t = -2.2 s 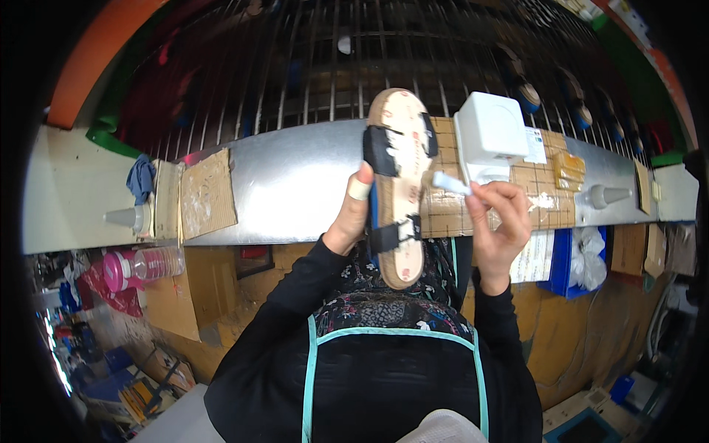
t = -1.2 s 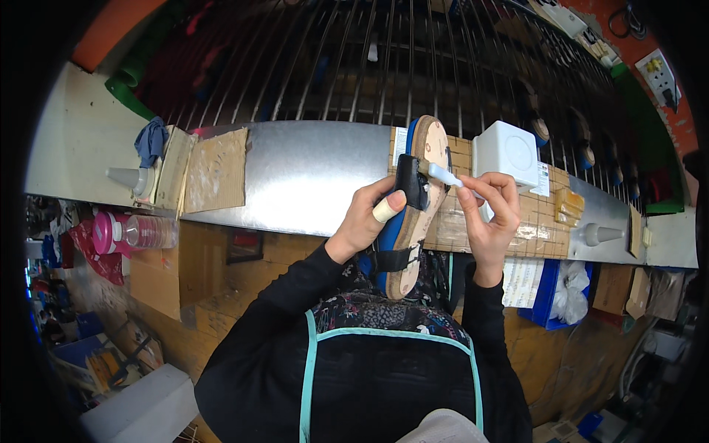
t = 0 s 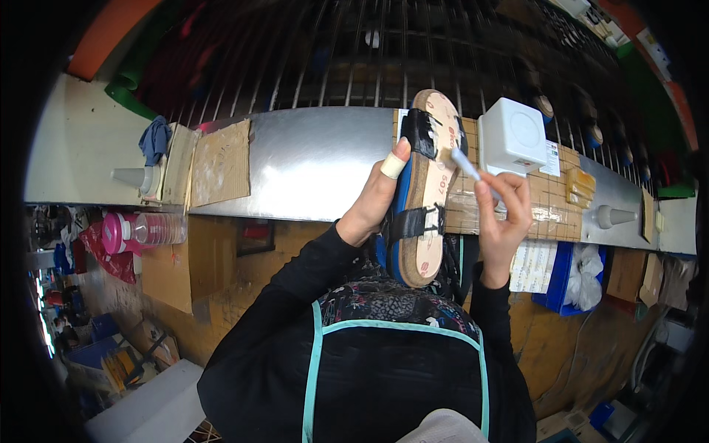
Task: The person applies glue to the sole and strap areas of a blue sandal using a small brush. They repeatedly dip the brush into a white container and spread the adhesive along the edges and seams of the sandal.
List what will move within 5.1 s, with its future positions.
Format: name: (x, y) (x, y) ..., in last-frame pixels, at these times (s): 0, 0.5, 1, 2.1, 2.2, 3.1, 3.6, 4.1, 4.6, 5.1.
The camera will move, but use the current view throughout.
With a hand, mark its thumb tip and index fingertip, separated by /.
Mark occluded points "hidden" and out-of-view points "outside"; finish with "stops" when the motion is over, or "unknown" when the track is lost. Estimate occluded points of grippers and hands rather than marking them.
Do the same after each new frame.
blue sandal with black straps: (425, 188) (415, 186) (412, 183) (407, 166) (407, 166) (387, 189) (399, 182) (393, 176) (394, 175) (397, 170)
small white glue brush: (466, 165) (439, 168) (438, 167) (439, 211) (439, 215) (518, 198) (483, 219) (445, 224) (442, 206) (448, 217)
left hand: (401, 141)/(428, 148) (387, 143)/(415, 154) (390, 140)/(416, 160) (395, 118)/(411, 143) (397, 119)/(412, 143) (357, 146)/(405, 155) (376, 141)/(405, 151) (384, 147)/(393, 143) (389, 151)/(392, 147) (388, 134)/(400, 139)
right hand: (477, 184)/(480, 173) (449, 188)/(454, 176) (450, 184)/(458, 171) (452, 222)/(457, 209) (455, 222)/(459, 211) (524, 208)/(527, 207) (496, 231)/(496, 224) (458, 235)/(462, 225) (456, 222)/(461, 209) (458, 227)/(463, 213)

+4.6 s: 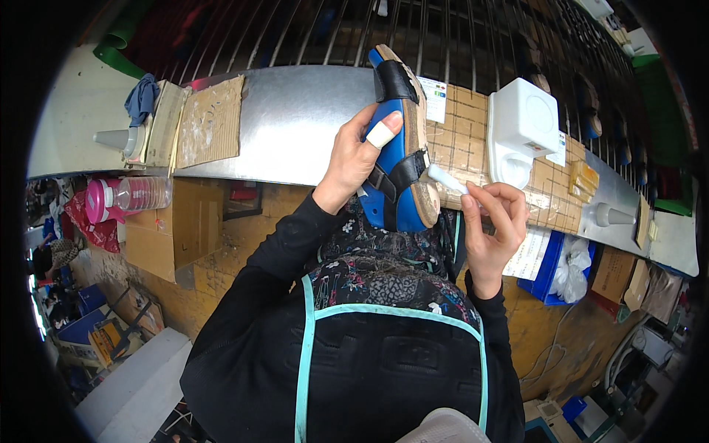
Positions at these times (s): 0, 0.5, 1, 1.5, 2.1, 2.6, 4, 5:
blue sandal with black straps: (399, 142) (404, 140) (423, 162) (417, 204) (423, 243) (425, 150) (405, 133) (380, 126)
small white glue brush: (449, 181) (454, 193) (468, 188) (455, 188) (444, 202) (460, 160) (518, 187) (446, 85)
left hand: (398, 115)/(399, 112) (398, 96)/(407, 105) (420, 95)/(441, 116) (426, 161)/(463, 198) (431, 183)/(463, 250) (402, 99)/(439, 117) (350, 103)/(405, 111) (323, 102)/(382, 96)
right hand: (462, 198)/(469, 185) (464, 204)/(471, 190) (475, 196)/(482, 183) (465, 191)/(465, 176) (456, 197)/(453, 183) (481, 180)/(487, 167) (527, 200)/(529, 197) (463, 113)/(465, 95)

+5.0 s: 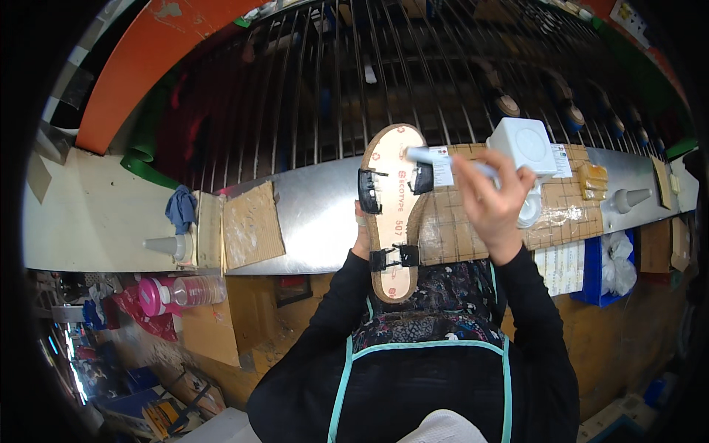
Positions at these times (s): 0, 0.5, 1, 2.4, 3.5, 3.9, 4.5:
blue sandal with black straps: (394, 210) (332, 144) (309, 119) (298, 110) stops
blue sandal with black straps: (501, 93) (501, 93) (501, 93) (488, 82) (411, 252) (413, 240) (468, 237)
small white glue brush: (436, 158) (456, 210) (551, 205) hidden (536, 208) (531, 210) (530, 205)
left hand: (344, 196)/(392, 175) (314, 144)/(345, 137) (295, 131)/(311, 125) (338, 162)/(306, 156) (365, 288)/(373, 186) (389, 254)/(373, 181) (451, 219)/(435, 189)
right hand: (459, 177)/(455, 163) (462, 219)/(460, 211) (555, 211)/(548, 205) (474, 101)/(470, 61) (548, 219)/(552, 220) (544, 214)/(548, 217) (540, 210)/(541, 213)

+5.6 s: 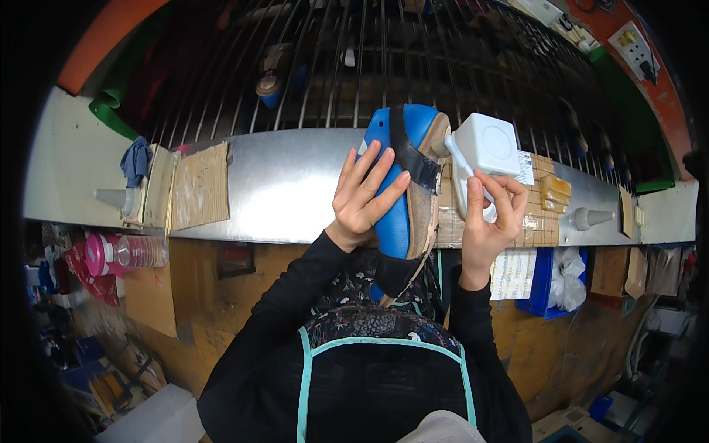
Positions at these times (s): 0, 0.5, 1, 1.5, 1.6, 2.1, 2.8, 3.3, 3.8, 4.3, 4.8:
blue sandal with black straps: (405, 199) (411, 196) (413, 198) (413, 203) (413, 202) (412, 202) (409, 202) (403, 185) stops
small white glue brush: (460, 157) (465, 160) (461, 175) (466, 175) (466, 174) (466, 179) (459, 189) (443, 221) (440, 185) (440, 172) (441, 172)
left hand: (407, 197)/(409, 173) (408, 193)/(415, 172) (408, 189)/(420, 170) (414, 195)/(425, 171) (414, 194)/(426, 172) (412, 194)/(424, 174) (412, 188)/(419, 161) (404, 172)/(404, 144) (398, 174)/(405, 154) (398, 176)/(408, 154) unknown
right hand: (467, 181)/(476, 171) (475, 177)/(486, 166) (476, 189)/(484, 179) (482, 194)/(492, 183) (484, 193)/(494, 182) (484, 195)/(495, 184) (472, 203)/(479, 190) (452, 229)/(455, 217) (451, 207)/(462, 196) (453, 199)/(469, 187) (457, 192)/(467, 179)

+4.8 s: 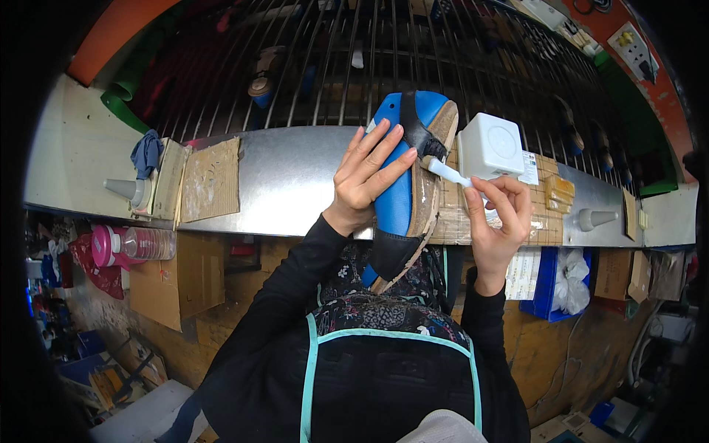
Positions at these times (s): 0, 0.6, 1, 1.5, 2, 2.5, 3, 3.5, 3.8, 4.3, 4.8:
blue sandal with black straps: (408, 184) (407, 183) (406, 174) (405, 167) (401, 157) (394, 157) (391, 152) (396, 145) (394, 143) stops
small white glue brush: (449, 173) (447, 191) (445, 201) (442, 223) (451, 181) (435, 192) (435, 194) (441, 207) (441, 195) (443, 187) (435, 201)
right hand: (464, 192)/(474, 179) (462, 201)/(468, 190) (458, 209)/(465, 197) (462, 216)/(466, 204) (461, 203)/(463, 196) (447, 208)/(451, 199) (447, 206)/(454, 193) (454, 207)/(459, 195) (454, 209)/(455, 199) (454, 204)/(458, 194) (446, 216)/(447, 207)

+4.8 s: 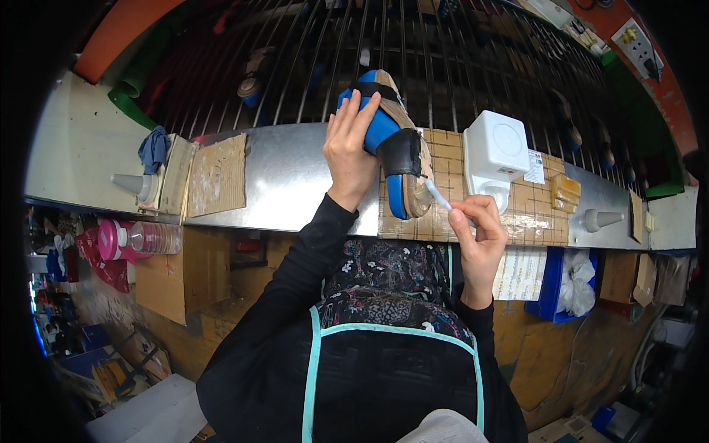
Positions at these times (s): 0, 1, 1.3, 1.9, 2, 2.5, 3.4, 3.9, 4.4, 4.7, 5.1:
blue sandal with black straps: (393, 142) (398, 134) (396, 131) (399, 127) (400, 127) (421, 134) (432, 152) (428, 182) (425, 207) (425, 215) (425, 220)
small white glue brush: (439, 197) (456, 175) (454, 183) (460, 180) (460, 181) (468, 178) (468, 156) (460, 173) (455, 189) (459, 200) (450, 168)
left hand: (384, 134)/(379, 94) (380, 128)/(382, 90) (379, 126)/(380, 87) (376, 123)/(383, 84) (378, 123)/(385, 84) (403, 130)/(399, 93) (402, 197)/(417, 157) (406, 235)/(426, 204) (409, 257)/(435, 230) (406, 264)/(434, 240) (400, 269)/(429, 247)
right hand: (450, 213)/(451, 203) (465, 195)/(469, 186) (463, 201)/(467, 192) (466, 201)/(472, 192) (466, 201)/(472, 193) (472, 195)/(481, 185) (475, 174)/(481, 162) (467, 187)/(472, 175) (462, 197)/(467, 186) (466, 203)/(472, 191) (462, 182)/(467, 170)

